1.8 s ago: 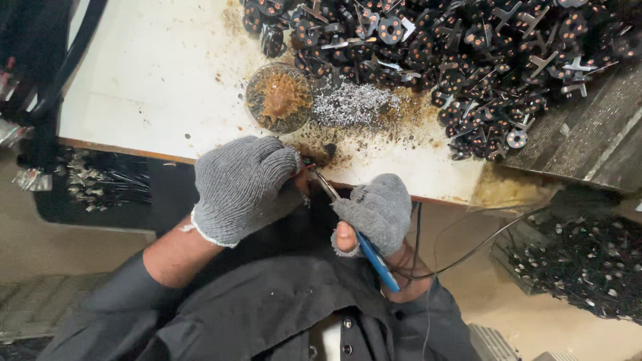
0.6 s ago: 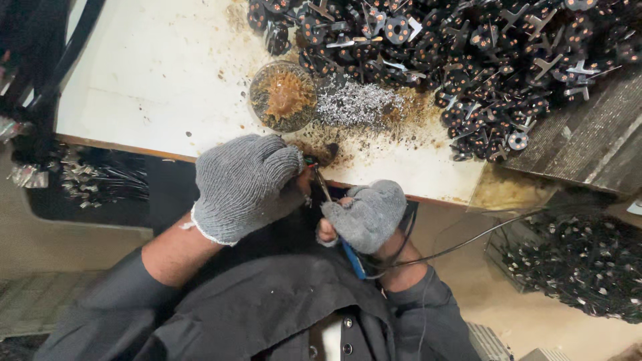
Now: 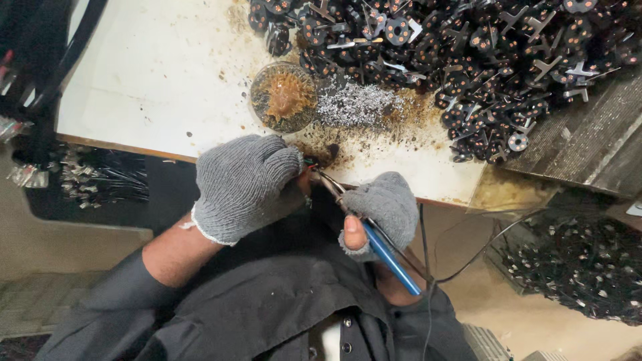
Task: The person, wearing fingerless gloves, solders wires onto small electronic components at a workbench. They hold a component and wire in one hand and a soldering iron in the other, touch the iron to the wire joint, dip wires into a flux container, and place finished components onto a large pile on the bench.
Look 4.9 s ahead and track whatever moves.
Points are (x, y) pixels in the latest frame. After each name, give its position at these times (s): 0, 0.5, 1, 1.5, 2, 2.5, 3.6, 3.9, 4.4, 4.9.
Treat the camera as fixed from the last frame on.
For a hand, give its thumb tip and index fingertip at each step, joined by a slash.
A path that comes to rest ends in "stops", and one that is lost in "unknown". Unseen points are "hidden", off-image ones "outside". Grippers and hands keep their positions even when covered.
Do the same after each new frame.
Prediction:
blue-handled soldering iron: (367, 232) (374, 225) (379, 228) (387, 207) (420, 209) (384, 207) (365, 195) (374, 193) (488, 136) (415, 177)
right hand: (344, 217)/(347, 200) (349, 209)/(352, 193) (360, 215)/(362, 201) (357, 189)/(359, 187) (352, 184)/(364, 169) (334, 189)/(371, 180) (323, 174)/(329, 165) (329, 179)/(352, 173) (442, 110)/(509, 103) (374, 159)/(399, 155)

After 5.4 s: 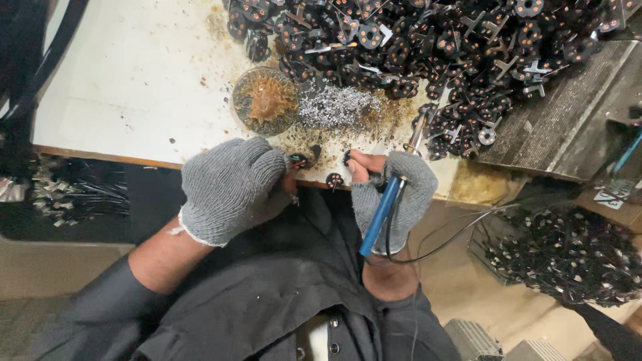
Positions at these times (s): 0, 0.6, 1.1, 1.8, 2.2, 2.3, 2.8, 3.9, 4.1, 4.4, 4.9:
blue-handled soldering iron: (394, 183) (361, 175) (373, 175) (344, 175) (395, 166) (391, 160) (389, 190) (402, 195) (338, 191) (351, 165) (341, 177)
black cable with colored wires and round connector: (294, 160) (298, 160) (297, 156) (239, 172) outside outside outside hidden hidden hidden hidden
small round black connector: (334, 180) (334, 180) (334, 180) (334, 180) (334, 180) (334, 180) (334, 180) (339, 195) (312, 173) (319, 145) (325, 149)
small round black connector: (348, 157) (315, 153) (314, 155) (308, 158) (343, 146) (340, 144) hidden (343, 129) stops
left hand: (293, 172)/(272, 176) (290, 172)/(277, 175) (291, 168)/(274, 174) (210, 224)/(204, 194) (229, 5)/outside (410, 84)/(498, 13) (320, 339)/(326, 324) (290, 241)/(285, 223) (283, 218)/(276, 207) (289, 207)/(288, 195) (294, 204)/(284, 194)
right hand: (351, 164)/(390, 159) (319, 162)/(332, 153) (321, 162)/(346, 151) (312, 162)/(325, 154) (343, 149)/(389, 146) (343, 145)/(385, 141) (336, 187)/(388, 170) (337, 195)/(376, 174) (317, 175)/(319, 170) (323, 146)/(332, 138) (328, 173)/(320, 181)

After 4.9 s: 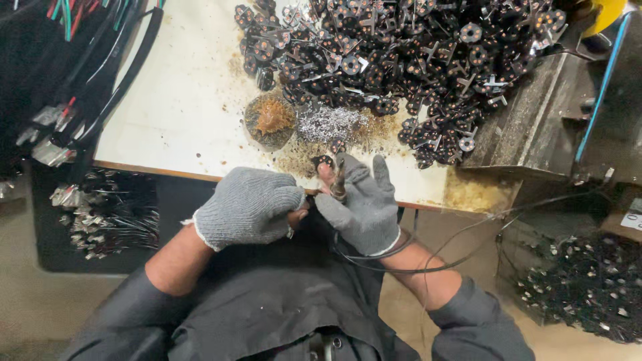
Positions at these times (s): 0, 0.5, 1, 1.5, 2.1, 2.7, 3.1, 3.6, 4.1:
blue-handled soldering iron: (339, 189) (349, 196) (349, 190) (347, 190) (372, 227) (368, 227) (374, 226) (367, 213) (364, 213)
black cable with red and green wires: (133, 68) (133, 68) (126, 74) (119, 101) (295, 230) (311, 230) (304, 232) (299, 221) (299, 228)
small round black connector: (323, 163) (319, 164) (313, 172) stops
left hand: (300, 218)/(291, 209) (246, 259)/(244, 245) (116, 117)/(107, 105) (130, 135)/(120, 136) (264, 256)/(268, 230) (299, 227)/(288, 236) (305, 244)/(299, 234) (297, 228)/(294, 221) (295, 225)/(288, 222)
right hand: (329, 187)/(319, 191) (332, 172)/(332, 171) (317, 184)/(324, 168) (307, 185)/(326, 168) (313, 233)/(323, 213) (314, 229)/(312, 221) (316, 235)/(326, 229) (316, 223)/(351, 197) (313, 220)/(323, 215)

